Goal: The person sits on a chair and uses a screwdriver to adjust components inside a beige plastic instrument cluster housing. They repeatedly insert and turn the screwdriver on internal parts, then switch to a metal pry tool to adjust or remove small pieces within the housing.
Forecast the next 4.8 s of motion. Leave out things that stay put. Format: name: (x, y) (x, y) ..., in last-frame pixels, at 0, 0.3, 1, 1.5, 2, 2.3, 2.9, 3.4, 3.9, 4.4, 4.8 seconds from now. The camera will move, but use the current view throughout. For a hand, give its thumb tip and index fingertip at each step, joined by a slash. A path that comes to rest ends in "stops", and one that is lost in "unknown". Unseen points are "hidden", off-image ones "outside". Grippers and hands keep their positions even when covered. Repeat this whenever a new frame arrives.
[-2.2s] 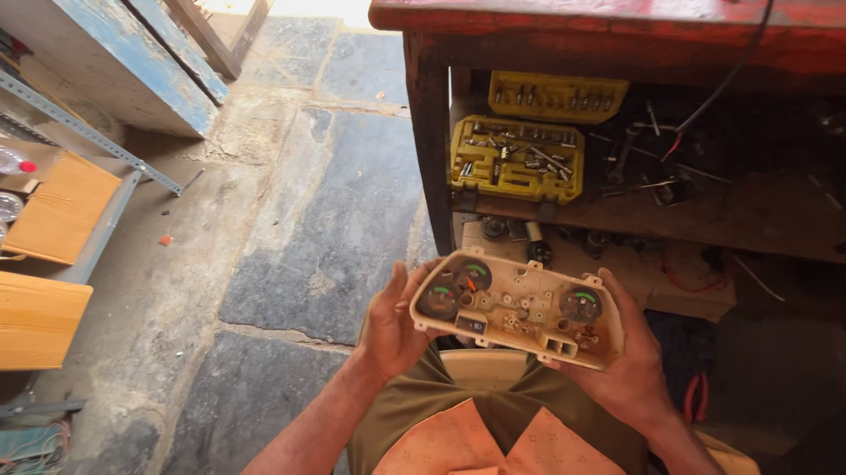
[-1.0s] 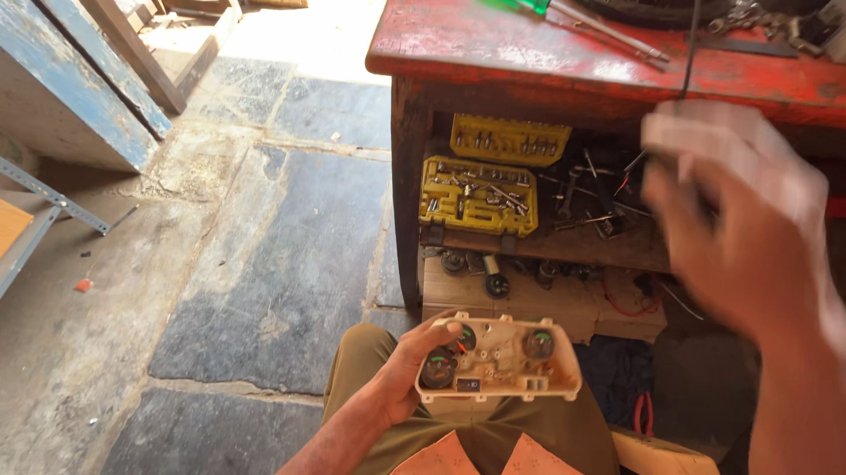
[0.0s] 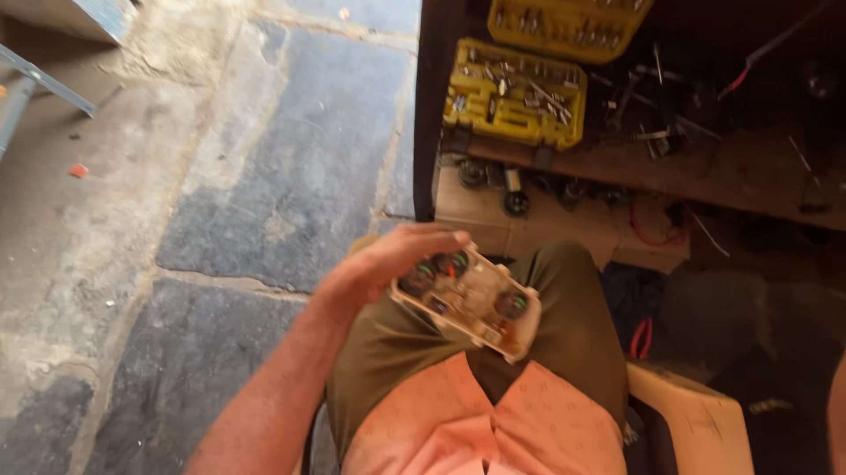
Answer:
beige plastic instrument cluster housing: (467, 298) (467, 303) (449, 303) (469, 301) (470, 300) (471, 300) (469, 300) (473, 301) (472, 297) (465, 294) (458, 280)
green-handled screwdriver: (761, 161) (774, 263) (610, 331) (561, 339) (547, 340) (543, 337) (546, 328) (560, 334) (536, 304) (525, 264) (508, 312)
left hand: (463, 242)/(466, 249) (461, 243)/(460, 260) (441, 243)/(433, 259) (464, 297)/(459, 238) (464, 290)/(458, 242) (466, 286)/(458, 242) (464, 283)/(456, 243) (468, 289)/(458, 248) (460, 282)/(452, 243) (461, 283)/(452, 238) (450, 278)/(447, 240)
right hand: (732, 28)/(751, 5) (759, 262)/(786, 239) (615, 340)/(670, 325) (566, 360)/(637, 358) (551, 363)/(613, 362) (543, 361)/(602, 362) (557, 349)/(598, 333) (579, 356)/(584, 327) (552, 336)/(542, 294) (527, 233)/(535, 225) (468, 286)/(457, 278)

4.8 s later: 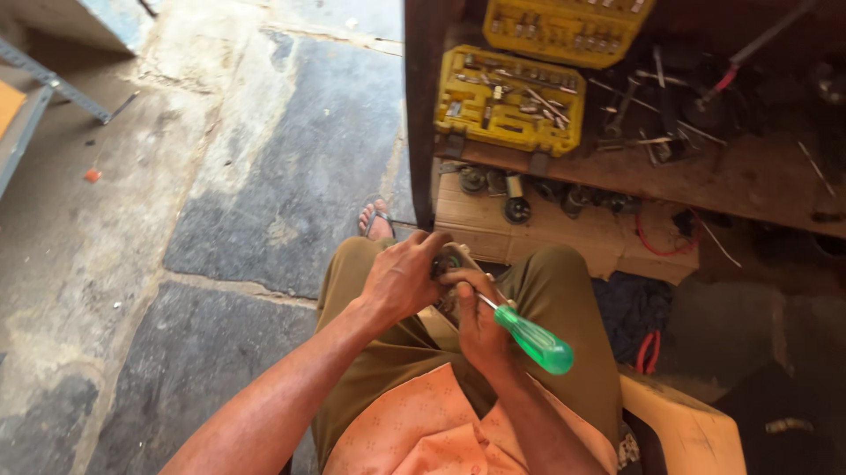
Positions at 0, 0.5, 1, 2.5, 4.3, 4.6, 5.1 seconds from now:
beige plastic instrument cluster housing: (456, 280) (452, 293) (454, 294) (456, 294) (471, 297) stops
green-handled screwdriver: (505, 315) (467, 227) (466, 225) (485, 236) hidden hidden hidden
flat metal pry tool: hidden hidden hidden hidden outside outside (684, 266)
left hand: (449, 277)/(447, 239) (456, 285)/(450, 237) (457, 286)/(451, 241) (457, 286)/(452, 238) (461, 285)/(455, 239) (461, 283)/(455, 241) (446, 230)/(445, 241)
right hand: (465, 286)/(455, 278) (485, 270)/(474, 266) (478, 264)/(470, 261) (489, 265)/(477, 259) outside outside (637, 240)/(659, 241)

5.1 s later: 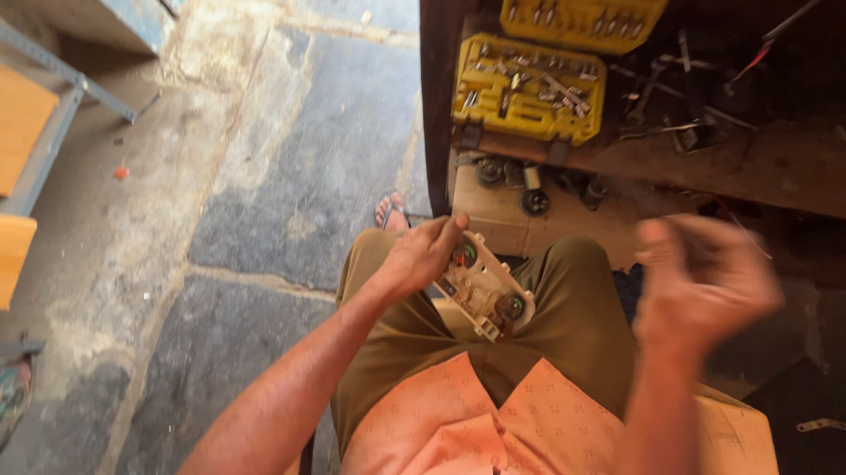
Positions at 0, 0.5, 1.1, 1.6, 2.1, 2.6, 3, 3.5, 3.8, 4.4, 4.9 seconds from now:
beige plastic instrument cluster housing: (481, 286) (471, 285) (464, 285) (463, 285) (464, 285) (467, 288) (469, 291) (470, 295) (469, 290) (473, 290) (477, 289)
flat metal pry tool: (701, 251) (496, 261) (485, 280) (486, 280) (486, 279) (481, 272) (481, 264) (480, 257) (488, 262) (506, 249) (503, 248)
left hand: (460, 221)/(459, 232) (450, 223)/(455, 231) (453, 229)/(458, 232) (454, 230)/(460, 235) (456, 228)/(463, 234) (462, 229)/(466, 232) (463, 228)/(469, 232) (466, 234)/(470, 236) (468, 235)/(467, 241) (464, 235)/(465, 239) (451, 270)/(462, 226)
right hand: (652, 226)/(675, 226) (496, 268)/(498, 245) (483, 282)/(482, 257) (483, 282)/(483, 257) (483, 282)/(482, 256) (485, 279)/(487, 271) (502, 282)/(496, 264) (494, 280)/(496, 273) (505, 292)/(501, 274) (497, 269)/(493, 264) (503, 248)/(497, 232)

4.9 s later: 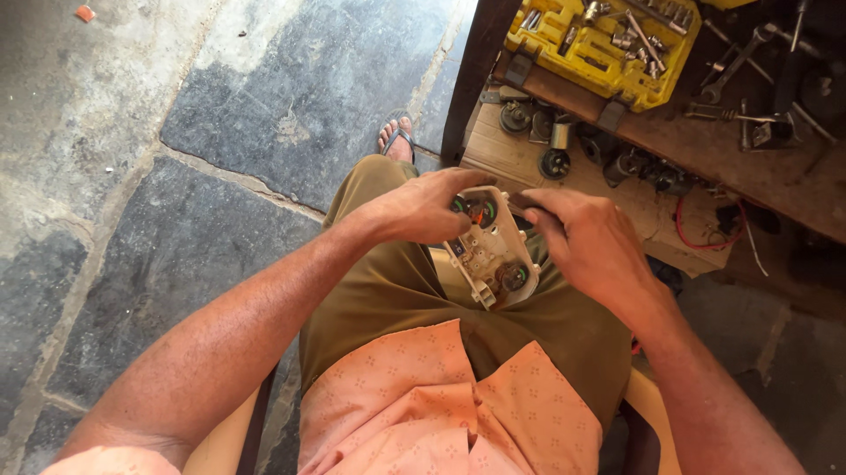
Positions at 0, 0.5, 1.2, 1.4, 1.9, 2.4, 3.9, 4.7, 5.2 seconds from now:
flat metal pry tool: (531, 214) (511, 231) (504, 235) (506, 254) (501, 261) (505, 261) (502, 240) (503, 211) (510, 243)
left hand: (463, 223)/(487, 175) (466, 228)/(489, 176) (468, 229)/(490, 177) (470, 228)/(491, 177) (475, 236)/(487, 163) (495, 170)/(482, 162) (516, 181)/(483, 157) (501, 167)/(471, 145) (505, 175)/(468, 145)
right hand: (533, 213)/(529, 193) (502, 232)/(498, 201) (496, 231)/(494, 204) (495, 231)/(494, 208) (491, 233)/(488, 216) (492, 232)/(486, 214) (507, 238)/(501, 225) (518, 231)/(502, 209) (501, 230)/(502, 221)

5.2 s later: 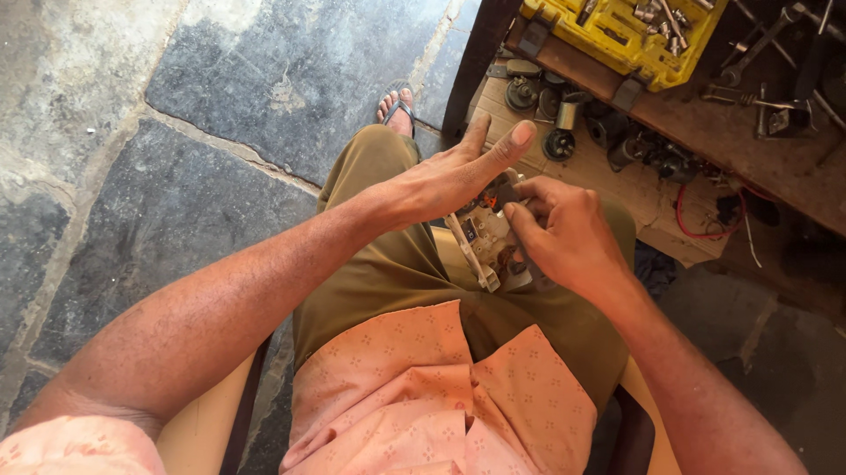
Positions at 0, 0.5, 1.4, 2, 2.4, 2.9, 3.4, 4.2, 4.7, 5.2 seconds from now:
flat metal pry tool: (517, 222) (514, 226) (508, 198) (537, 199) (508, 215) (491, 218) (501, 202) (523, 241) (520, 245) (518, 247)
left hand: (519, 146)/(476, 116) (524, 149)/(474, 114) (527, 158)/(480, 122) (522, 151)/(469, 110) (525, 158)/(470, 110) (527, 159)/(473, 112) (525, 154)/(473, 113) (488, 162)/(477, 180) stops
right hand: (509, 207)/(509, 197) (506, 211)/(506, 201) (528, 220)/(510, 194) (526, 194)/(528, 172) (505, 219)/(499, 185) (494, 225)/(502, 196) (497, 217)/(512, 182) (510, 214)/(508, 208) (504, 213)/(502, 214) (502, 214)/(500, 215)

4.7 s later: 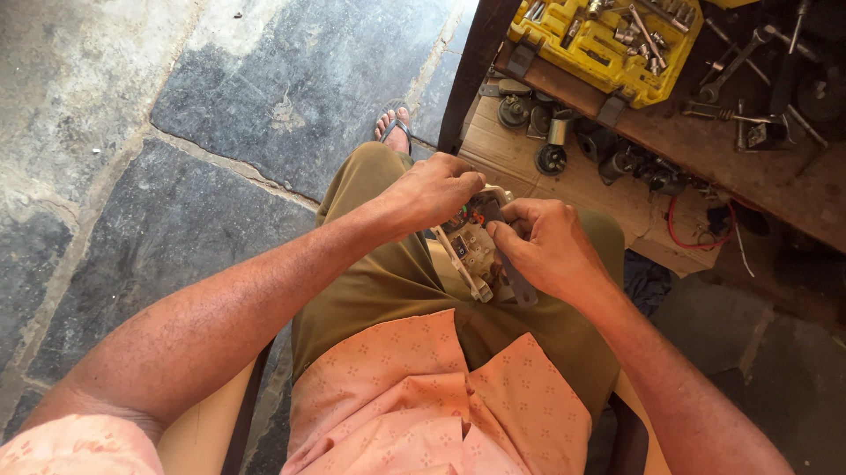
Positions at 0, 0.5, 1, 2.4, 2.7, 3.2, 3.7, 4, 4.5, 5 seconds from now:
flat metal pry tool: (510, 256) (508, 258) (509, 258) (501, 225) (507, 221) (519, 215) (509, 265) (509, 265) (509, 264) (508, 235)
right hand: (494, 225)/(492, 226) (492, 227)/(490, 228) (492, 227)/(491, 226) (499, 232)/(499, 221) (515, 232)/(506, 206) (511, 219)/(507, 194) (497, 233)/(502, 204) (497, 232)/(499, 206) (496, 229)/(502, 205) (496, 228)/(493, 202)

